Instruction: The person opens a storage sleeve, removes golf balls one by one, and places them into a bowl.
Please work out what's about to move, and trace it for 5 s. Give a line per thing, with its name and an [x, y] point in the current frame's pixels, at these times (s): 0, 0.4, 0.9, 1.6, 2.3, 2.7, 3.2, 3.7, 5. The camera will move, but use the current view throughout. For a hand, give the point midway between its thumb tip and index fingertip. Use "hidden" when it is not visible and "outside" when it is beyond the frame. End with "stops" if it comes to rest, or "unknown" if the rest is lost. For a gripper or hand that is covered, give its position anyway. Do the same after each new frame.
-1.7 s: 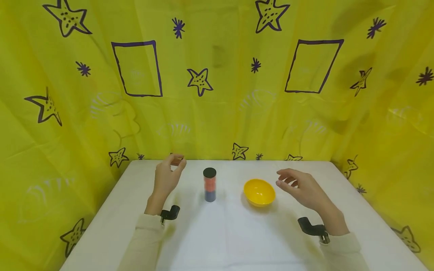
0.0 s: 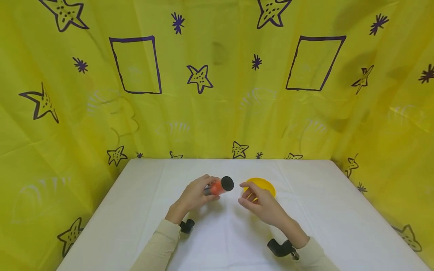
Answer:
clear plastic tube: [218, 187] [222, 190] [226, 193] [226, 195] [214, 186] [212, 184] [213, 185] [213, 185] [222, 188]
black round cap: [227, 184] [237, 187] [241, 190] [240, 194] [239, 196] [234, 205] [233, 210] [232, 216] [231, 218]
orange golf ball: [221, 186] [229, 188] [233, 191] [232, 195] [220, 185] [218, 183] [219, 185] [219, 184] [230, 188]
orange golf ball: [216, 189] [218, 190] [221, 193] [221, 195] [209, 187] [207, 185] [208, 186] [208, 186] [216, 187]
blue golf ball: [208, 191] [210, 192] [213, 193] [213, 194] [201, 187] [200, 186] [201, 187] [201, 187] [208, 188]
left hand: [223, 190] [227, 194] [229, 196] [228, 199] [216, 191] [215, 188] [215, 189] [216, 189] [224, 190]
right hand: [242, 195] [241, 192] [242, 192] [241, 197] [242, 200] [238, 208] [237, 213] [236, 218] [241, 196]

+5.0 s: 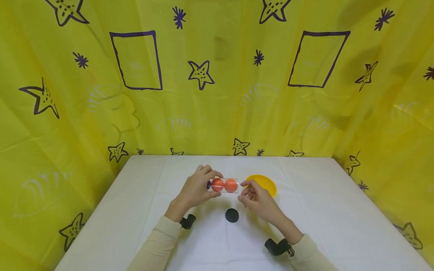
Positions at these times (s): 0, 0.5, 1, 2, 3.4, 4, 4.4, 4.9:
orange golf ball: [231, 185] [239, 189] [241, 188] [246, 186] [266, 176] [268, 179] [266, 183] [264, 186]
orange golf ball: [217, 184] [226, 187] [228, 187] [226, 185] [218, 183] stops
right hand: [242, 193] [244, 191] [245, 191] [248, 189] [270, 176] [271, 180] [269, 183] [267, 187]

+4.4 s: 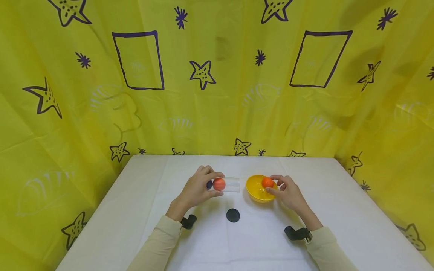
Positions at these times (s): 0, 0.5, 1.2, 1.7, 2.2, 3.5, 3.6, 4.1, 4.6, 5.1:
orange golf ball: [267, 183] [265, 186] [261, 192] stops
orange golf ball: [219, 184] [219, 185] [220, 184] [219, 184] [221, 185] [244, 188] [245, 188] [246, 188] [250, 185] [261, 177]
blue golf ball: [210, 184] [210, 184] [210, 185] [210, 185] [211, 185] [230, 187] stops
right hand: [271, 184] [269, 188] [270, 188] [275, 179] [259, 184] [247, 191] [248, 191] [249, 191] [253, 187] [264, 179]

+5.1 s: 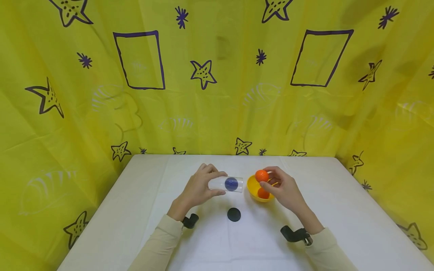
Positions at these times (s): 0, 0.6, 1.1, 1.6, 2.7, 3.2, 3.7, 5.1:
orange golf ball: [262, 176] [269, 174] [273, 176] [273, 179] [263, 192] stops
blue golf ball: [231, 184] [230, 183] [230, 183] [229, 183] [231, 184] [230, 183] [231, 183] [246, 187]
right hand: [265, 178] [272, 175] [276, 177] [276, 180] [278, 181] [279, 178] [274, 175] [249, 189]

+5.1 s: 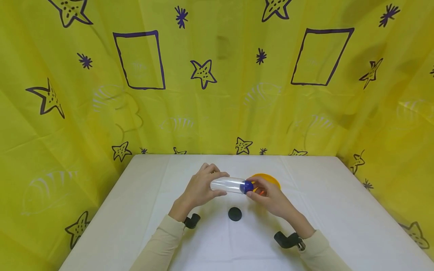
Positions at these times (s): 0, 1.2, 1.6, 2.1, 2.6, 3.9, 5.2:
blue golf ball: [246, 187] [266, 174] [270, 173] [274, 174] [275, 176] [273, 185] [270, 189]
right hand: [250, 189] [269, 176] [274, 173] [278, 175] [280, 177] [277, 186] [279, 180]

